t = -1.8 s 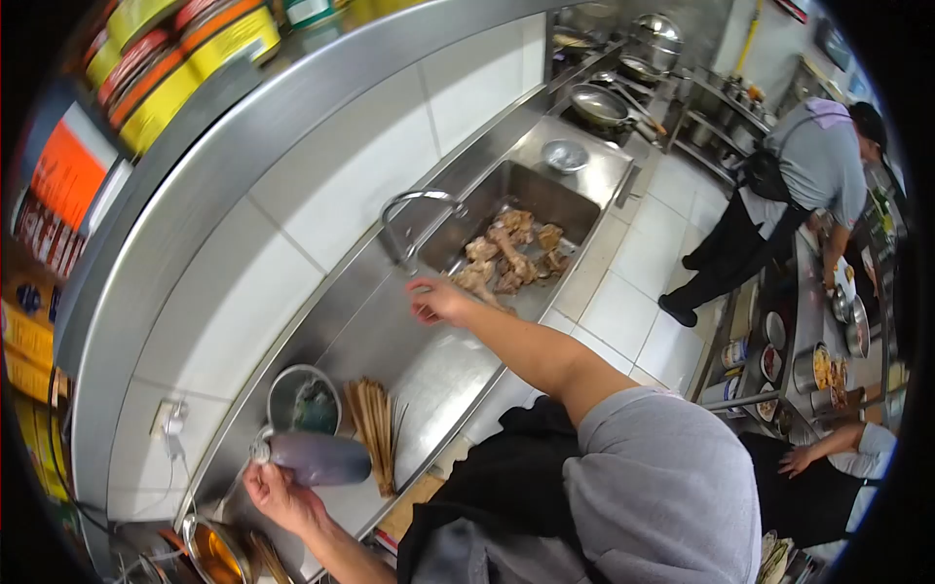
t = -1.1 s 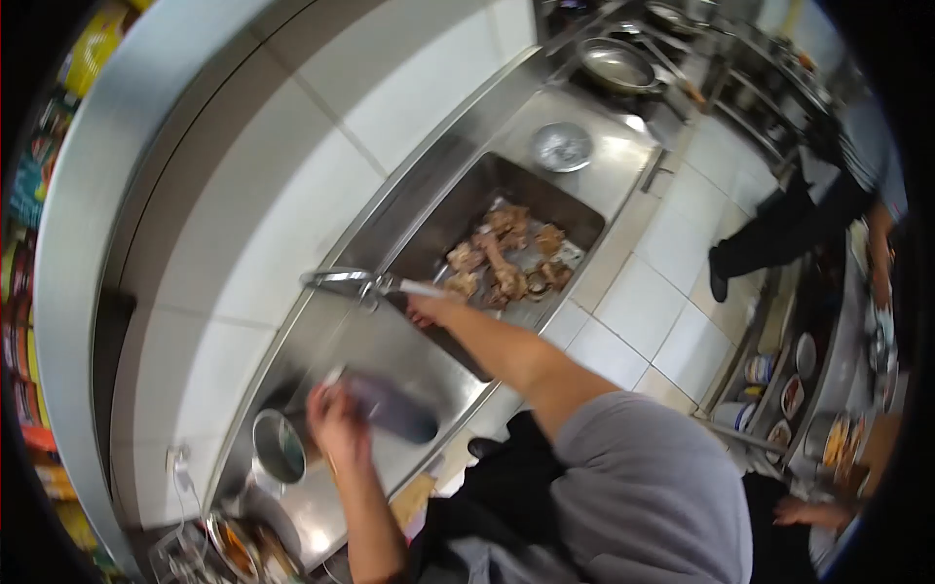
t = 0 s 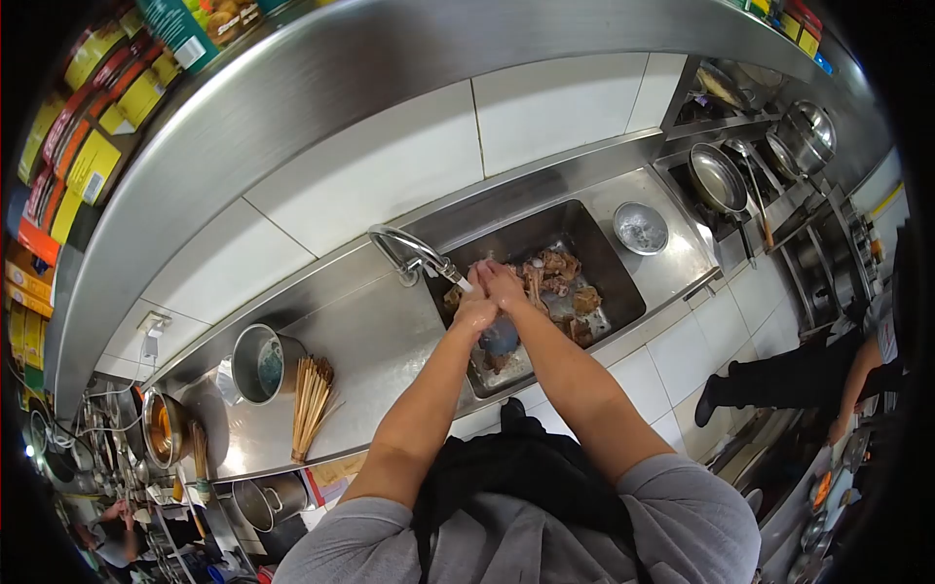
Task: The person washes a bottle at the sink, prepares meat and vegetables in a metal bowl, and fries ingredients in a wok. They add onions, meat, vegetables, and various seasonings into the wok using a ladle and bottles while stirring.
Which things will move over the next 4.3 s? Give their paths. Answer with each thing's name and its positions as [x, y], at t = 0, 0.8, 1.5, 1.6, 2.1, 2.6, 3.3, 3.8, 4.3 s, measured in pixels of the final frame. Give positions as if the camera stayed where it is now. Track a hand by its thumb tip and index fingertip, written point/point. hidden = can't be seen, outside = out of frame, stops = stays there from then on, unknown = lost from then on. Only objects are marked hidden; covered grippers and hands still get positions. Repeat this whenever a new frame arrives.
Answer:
plastic bottle of dark sauce: [495, 327] [483, 321] [491, 306] [491, 310] [483, 304] [478, 301] [416, 324] [291, 511] outside
left hand: [498, 291]/[477, 262] [457, 276]/[451, 261] [459, 262]/[459, 258] [463, 258]/[462, 256] [463, 252]/[465, 254] [471, 260]/[462, 246] [433, 336]/[396, 313] [308, 513]/[271, 510] outside
right hand: [484, 266]/[487, 268] [464, 246]/[458, 262] [498, 315]/[502, 295] [499, 307]/[501, 293] [478, 291]/[488, 266] [470, 311]/[482, 277] [447, 307]/[440, 287] [434, 316]/[439, 298] [409, 367]/[406, 354]

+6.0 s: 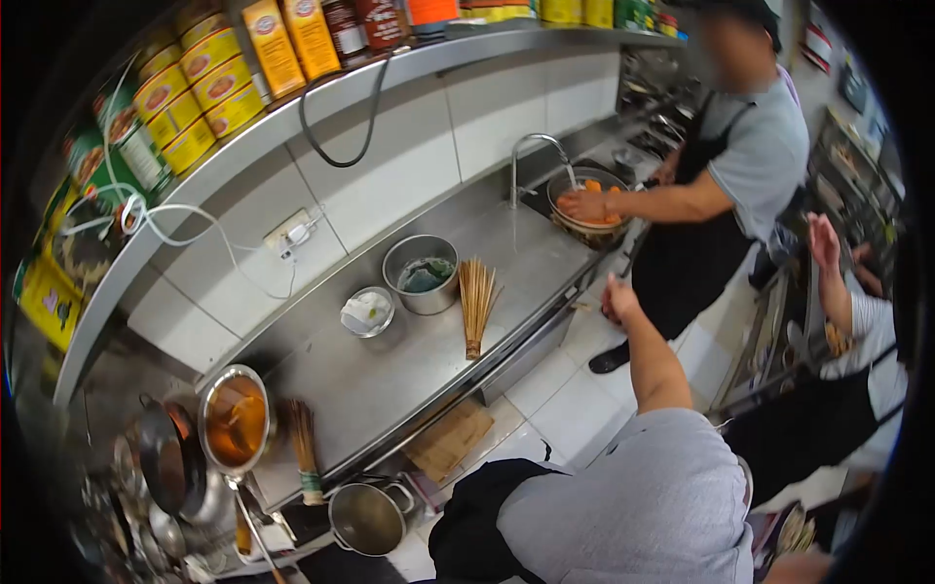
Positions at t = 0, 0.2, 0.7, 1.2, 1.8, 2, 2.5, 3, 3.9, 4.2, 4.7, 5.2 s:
white towel: hidden hidden hidden hidden [249, 570] [249, 570] [249, 570] [249, 570] outside outside outside outside

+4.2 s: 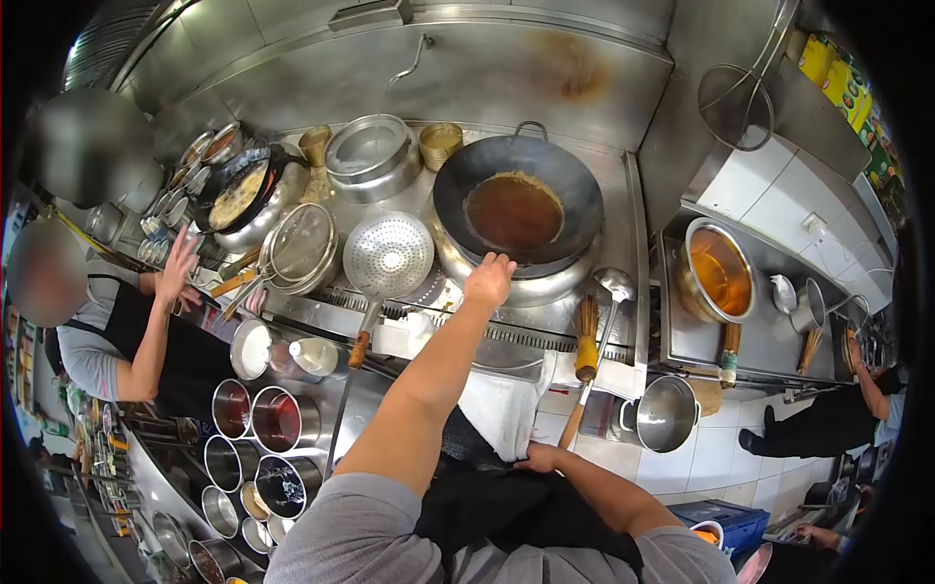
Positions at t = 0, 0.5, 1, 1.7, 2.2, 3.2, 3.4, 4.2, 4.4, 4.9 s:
white towel: [503, 409] [466, 412] [462, 415] [473, 406] [485, 375] [455, 394] [466, 401] [485, 382] stops
metal bowl: outside outside outside outside outside outside outside [363, 518] [364, 353] [455, 184]
white food strips: outside outside outside outside outside outside outside [364, 518] [365, 353] [517, 218]
left hand: [510, 267]/[502, 269] [391, 373]/[429, 370] [308, 325]/[362, 300] [429, 451]/[424, 423] outside outside outside [366, 544]/[349, 525] [372, 393]/[357, 372] [460, 209]/[428, 174]
right hand: [514, 468]/[515, 455] [480, 409]/[464, 423] [466, 442]/[449, 458] [458, 379]/[458, 390] [504, 436]/[504, 437] [463, 465]/[467, 462] [468, 462]/[471, 460] [580, 413]/[577, 413] [585, 422]/[585, 424] [602, 446]/[600, 441]

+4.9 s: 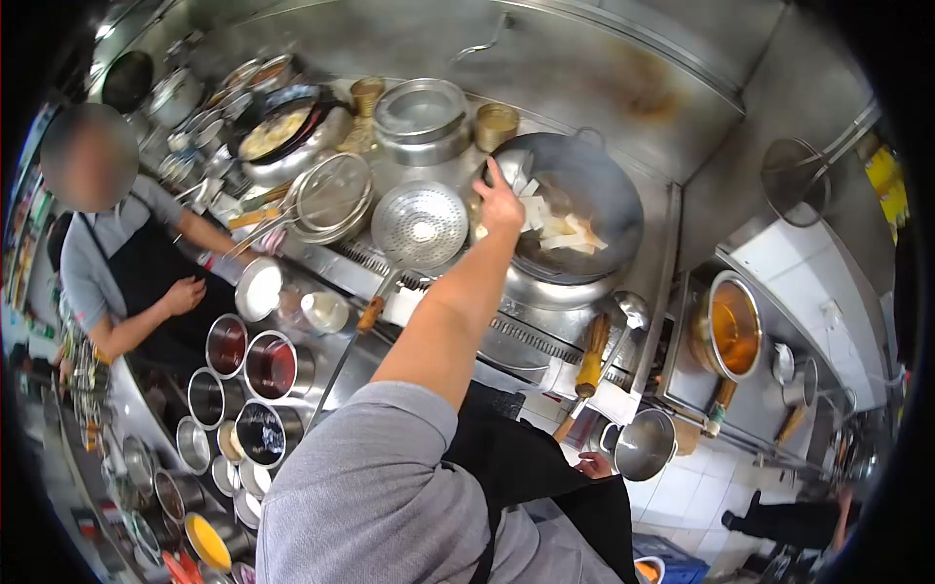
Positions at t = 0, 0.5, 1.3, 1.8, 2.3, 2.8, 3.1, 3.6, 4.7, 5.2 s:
metal bowl: [507, 175] [519, 114] [235, 278] [194, 404] [224, 580] outside stops
perforated skimmer with wooden handle: [419, 225] [419, 225] [419, 225] [419, 225] [419, 225] [419, 225] [419, 225] [422, 223] [384, 90] [425, 104]
left hand: [507, 202]/[484, 159] [494, 144]/[494, 95] [237, 344]/[211, 324] [200, 488]/[177, 474] outside outside [333, 500]/[327, 489] [394, 336]/[381, 308] [393, 174]/[373, 158] [427, 131]/[423, 131]
right hand: [579, 461]/[579, 455] [563, 455]/[560, 447] [531, 395]/[522, 393] [468, 452]/[463, 450] [463, 423]/[465, 420] [437, 465]/[435, 459] [519, 484]/[516, 476] [568, 444]/[567, 440] [550, 432]/[549, 430] [542, 436]/[543, 440]

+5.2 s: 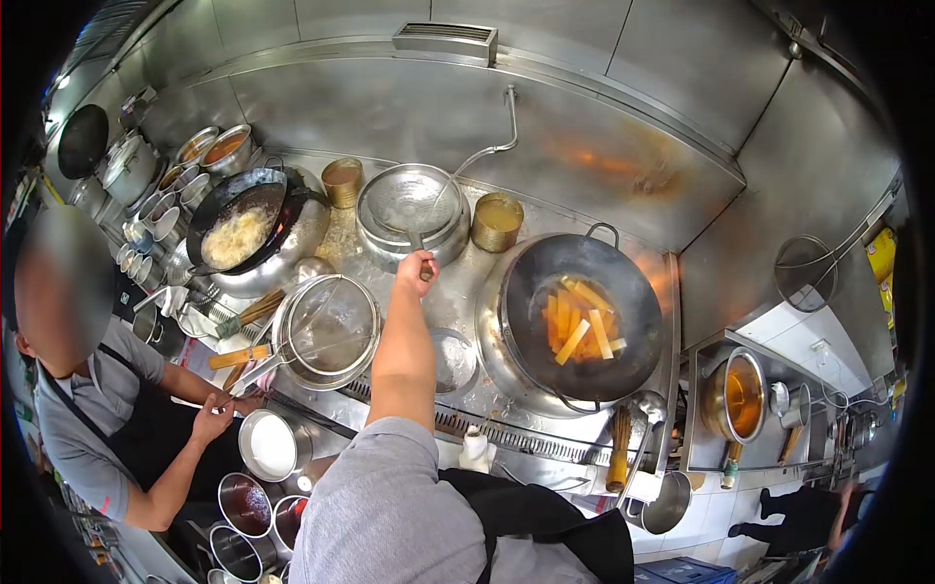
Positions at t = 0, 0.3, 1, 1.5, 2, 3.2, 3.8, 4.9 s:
white towel: [509, 473] [509, 473] [509, 473] [509, 473] [509, 473] [545, 523] [560, 519] [559, 555]
perforated skimmer with wooden handle: [411, 204] [406, 204] [428, 321] [444, 369] stops
left hand: [430, 255]/[426, 256] [413, 259]/[407, 258] [459, 453]/[436, 423] [467, 513]/[458, 498] [503, 571]/[500, 558] [559, 574]/[557, 576] [562, 554]/[565, 538] [534, 565]/[525, 560]
right hand: [587, 531]/[587, 532] [589, 532]/[590, 533] [639, 505]/[645, 495] [622, 531]/[613, 532] [548, 515]/[547, 512] [576, 561]/[573, 562] [587, 546]/[578, 546] [583, 567]/[563, 571]

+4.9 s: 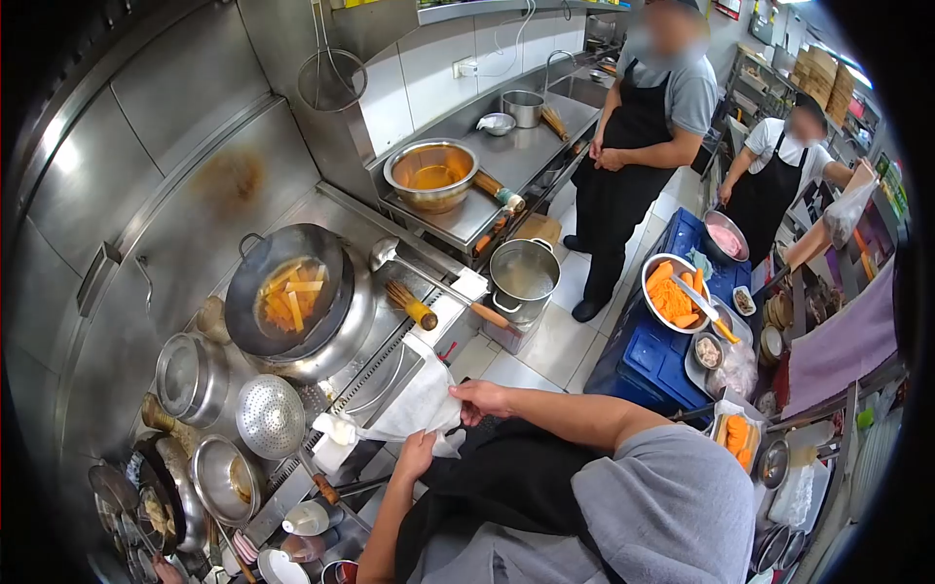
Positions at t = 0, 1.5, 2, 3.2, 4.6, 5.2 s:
left hand: [431, 432]/[433, 436] [488, 488]/[487, 486] [512, 499]/[507, 495] [479, 459]/[480, 453] [491, 478]/[489, 471] [412, 441]/[407, 446]
right hand: [449, 388]/[452, 408] [692, 309]/[689, 350] [843, 276]/[857, 322] [600, 342]/[591, 338] [587, 376]/[579, 372] [595, 381]/[585, 375]

